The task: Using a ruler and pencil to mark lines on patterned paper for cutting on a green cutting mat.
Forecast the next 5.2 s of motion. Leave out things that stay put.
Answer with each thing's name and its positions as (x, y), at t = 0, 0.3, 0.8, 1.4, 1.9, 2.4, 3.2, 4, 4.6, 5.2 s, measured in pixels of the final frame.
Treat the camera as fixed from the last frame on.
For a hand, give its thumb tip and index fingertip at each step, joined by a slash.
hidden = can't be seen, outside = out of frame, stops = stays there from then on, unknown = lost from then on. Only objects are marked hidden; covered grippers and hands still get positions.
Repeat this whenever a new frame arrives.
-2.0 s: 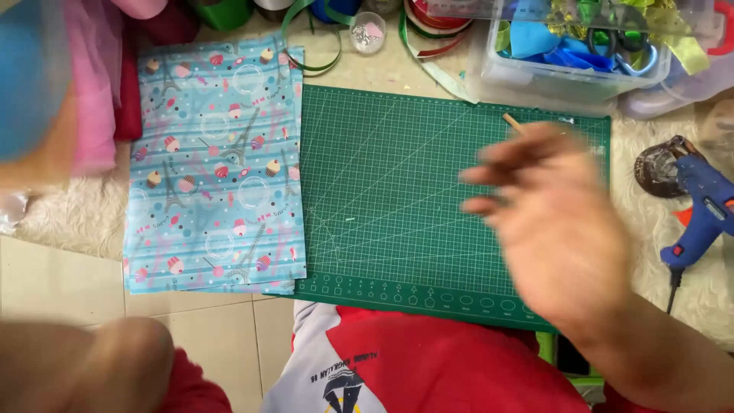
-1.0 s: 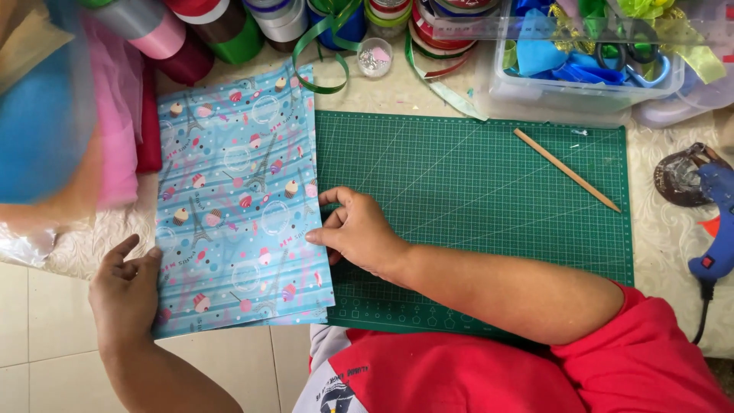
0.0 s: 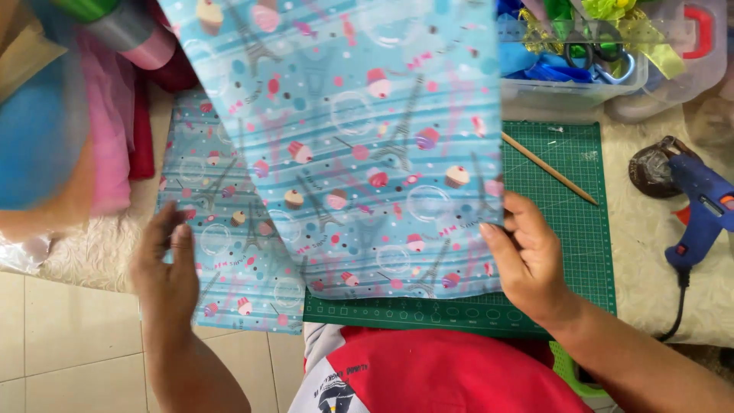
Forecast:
blue cupcake-patterned paper sheet: (367, 138) (459, 160) (478, 156) (557, 89) (394, 198) (397, 215) (405, 228) (491, 179) (377, 192) (377, 202)
wooden pencil: (547, 168) (547, 168) (547, 168) (547, 168) (547, 168) (547, 168) (536, 164) (585, 83) (553, 27) (589, 76)
clear plastic ruler: (562, 31) (562, 31) (562, 31) (562, 31) (562, 31) (562, 31) (562, 31) (562, 31) (535, 32) (549, 56)
left hand: (185, 230)/(177, 206) (346, 234)/(345, 203) (364, 233)/(362, 221) (380, 134)/(374, 98) (204, 117)/(289, 87) (284, 191)/(252, 143) (444, 157)/(448, 136) (416, 211)/(437, 181) (428, 258)/(430, 215) (416, 212)/(416, 144)
right hand: (487, 228)/(483, 195) (530, 266)/(542, 236) (548, 265)/(561, 236) (606, 191)/(615, 186) (516, 306)/(512, 285) (477, 281)/(490, 222) (553, 196)/(545, 171) (607, 104)/(606, 82) (555, 46)/(560, 15) (575, 90)/(597, 43)

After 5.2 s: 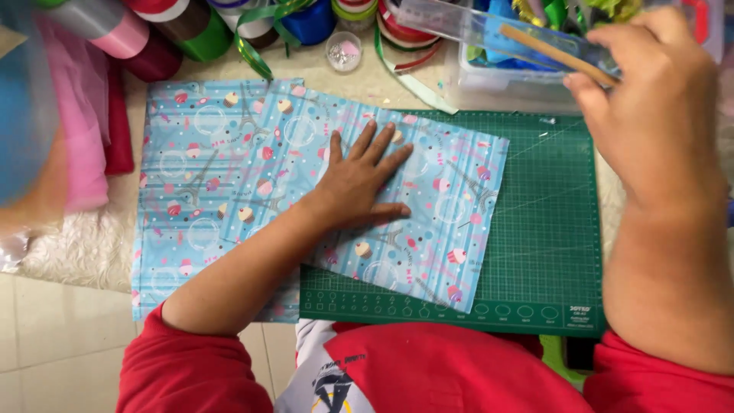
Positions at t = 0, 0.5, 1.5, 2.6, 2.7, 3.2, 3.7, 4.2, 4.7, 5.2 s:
blue cupcake-patterned paper sheet: (367, 197) (377, 198) (387, 202) (378, 198) (377, 197) (354, 195) (338, 194) stops
wooden pencil: (585, 68) (528, 259) (663, 228) (540, 282) (546, 285) (529, 270) (521, 255) (509, 249) (519, 244) (517, 248)
clear plastic ruler: (545, 46) (515, 243) (616, 186) (546, 277) (547, 279) (530, 261) (523, 248) stops
left hand: (408, 207)/(408, 137) (297, 194)/(252, 134) (465, 237)/(481, 221) (375, 258)/(358, 192) (326, 230)/(279, 173) (248, 222)/(206, 176) (417, 265)/(427, 236) (427, 283)/(425, 248) (428, 291)/(425, 245) (426, 290)/(423, 247)
right hand: (571, 82)/(594, 32) (525, 269)/(523, 234) (587, 213)/(583, 167) (552, 282)/(553, 282) (540, 291)/(553, 279) (523, 273)/(514, 250) (522, 260)/(511, 243) (521, 259)/(513, 241) (524, 254)/(534, 234) (520, 255)/(532, 235)

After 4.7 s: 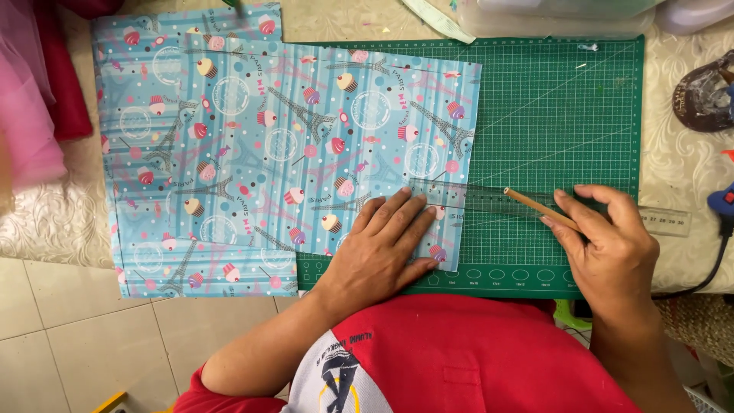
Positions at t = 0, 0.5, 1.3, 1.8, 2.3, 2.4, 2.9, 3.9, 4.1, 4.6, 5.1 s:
wooden pencil: (562, 219) (560, 222) (549, 225) (549, 224) (550, 224) (550, 223) (550, 223) (473, 95) (463, 104) (451, 121) (447, 119)
left hand: (438, 261)/(435, 210) (436, 260)/(432, 212) (435, 257)/(427, 207) (433, 256)/(429, 208) (434, 257)/(430, 208) (435, 257)/(429, 208) (435, 257)/(429, 208) (462, 282)/(430, 205) stops
right hand: (547, 215)/(561, 192) (542, 216)/(558, 192) (530, 217)/(546, 194) (530, 218)/(545, 195) (531, 217)/(546, 194) (531, 218)/(546, 194) (530, 217)/(546, 194) (414, 148)/(409, 146) (405, 149)/(407, 161) (402, 160)/(401, 170) (401, 157)/(397, 169)

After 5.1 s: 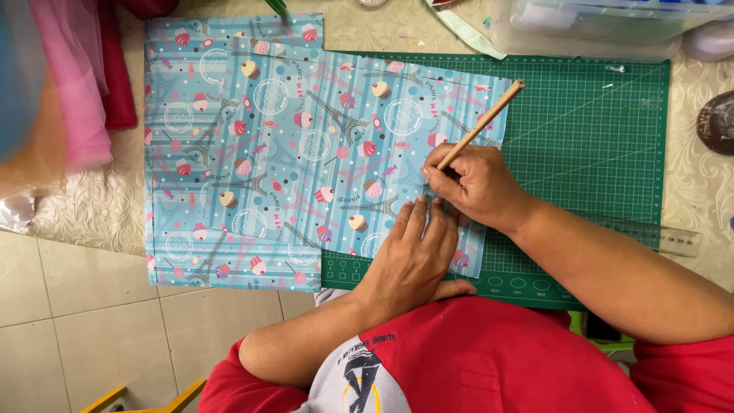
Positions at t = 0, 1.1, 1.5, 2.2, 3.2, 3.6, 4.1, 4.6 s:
blue cupcake-patterned paper sheet: (364, 153) (361, 163) (361, 174) stops
wooden pencil: (476, 130) (609, 230) (614, 199) (615, 214) (633, 214) (634, 214) (680, 201) (494, 52)
clear plastic ruler: (565, 220) (554, 194) (556, 165) (562, 170) (575, 172) stops
left hand: (482, 286)/(449, 214) (430, 265)/(432, 258) (418, 273)/(405, 288) (467, 222)/(452, 159) (486, 234)/(464, 160) (484, 233)/(464, 161) (498, 238)/(463, 158) (504, 240)/(462, 159)
right hand: (429, 164)/(424, 176) (562, 208)/(569, 188) (565, 180)/(577, 160) (567, 182)/(582, 172) (578, 184)/(596, 171) (578, 184)/(596, 172) (619, 160)/(611, 136) (436, 91)/(437, 115)

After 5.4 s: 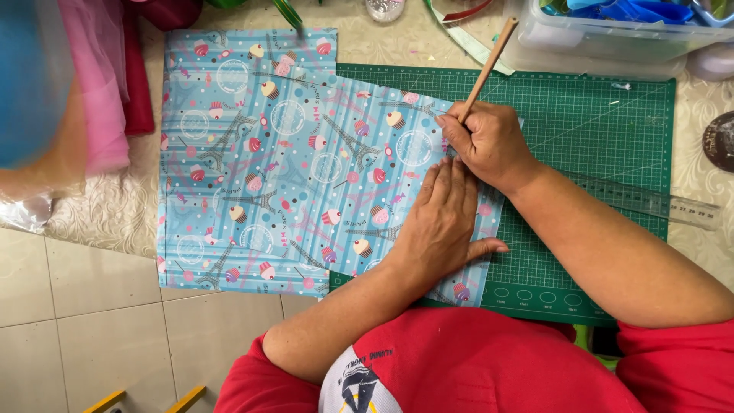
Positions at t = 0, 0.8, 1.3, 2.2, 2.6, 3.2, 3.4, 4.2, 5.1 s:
blue cupcake-patterned paper sheet: (369, 181) (369, 181) (368, 181) (316, 246) stops
blue cupcake-patterned paper sheet: (214, 164) (214, 164) (214, 164) (216, 162) (194, 151) (49, 207) (190, 137) (398, 157) (402, 156)
wooden pencil: (482, 80) (662, 174) (634, 212) (618, 214) (614, 220) (614, 223) (604, 251) (650, 280) (647, 270)
clear plastic ruler: (583, 188) (583, 188) (578, 190) (580, 180) (574, 179) (576, 189) (548, 191) (601, 236) (619, 220)
left hand: (511, 249)/(469, 171) (465, 193)/(462, 131) (423, 125)/(431, 85) (211, 211)/(140, 188) (163, 210)/(147, 203) (29, 324)/(13, 316) (167, 277)/(142, 265) (408, 238)/(408, 280) (513, 255)/(509, 198)
right hand: (440, 112)/(449, 137) (613, 140)/(608, 113) (601, 208)/(610, 179) (583, 197)/(604, 174) (584, 202)/(595, 178) (572, 222)/(587, 171) (552, 225)/(539, 203) (602, 256)/(617, 226) (623, 229)/(627, 223)

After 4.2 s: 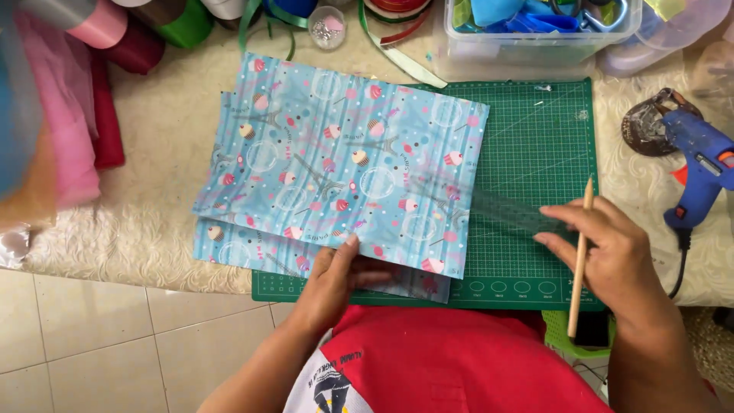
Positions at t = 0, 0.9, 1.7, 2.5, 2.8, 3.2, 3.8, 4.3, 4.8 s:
wooden pencil: (580, 255) (579, 246) (582, 245) (584, 244) (584, 244) (584, 252) (484, 87) (467, 103) (463, 103)
clear plastic ruler: (530, 218) (545, 202) (545, 198) (540, 197) stops
left hand: (359, 236)/(364, 276) (461, 245)/(453, 192) (461, 243)/(453, 186) stops
right hand: (539, 238)/(547, 208) (556, 212)/(557, 205) (558, 208)/(561, 203) (555, 207)/(562, 201) (555, 207)/(563, 200) (575, 203)/(571, 188) (431, 122)/(428, 140) (420, 132)/(420, 149) (417, 135)/(419, 149)

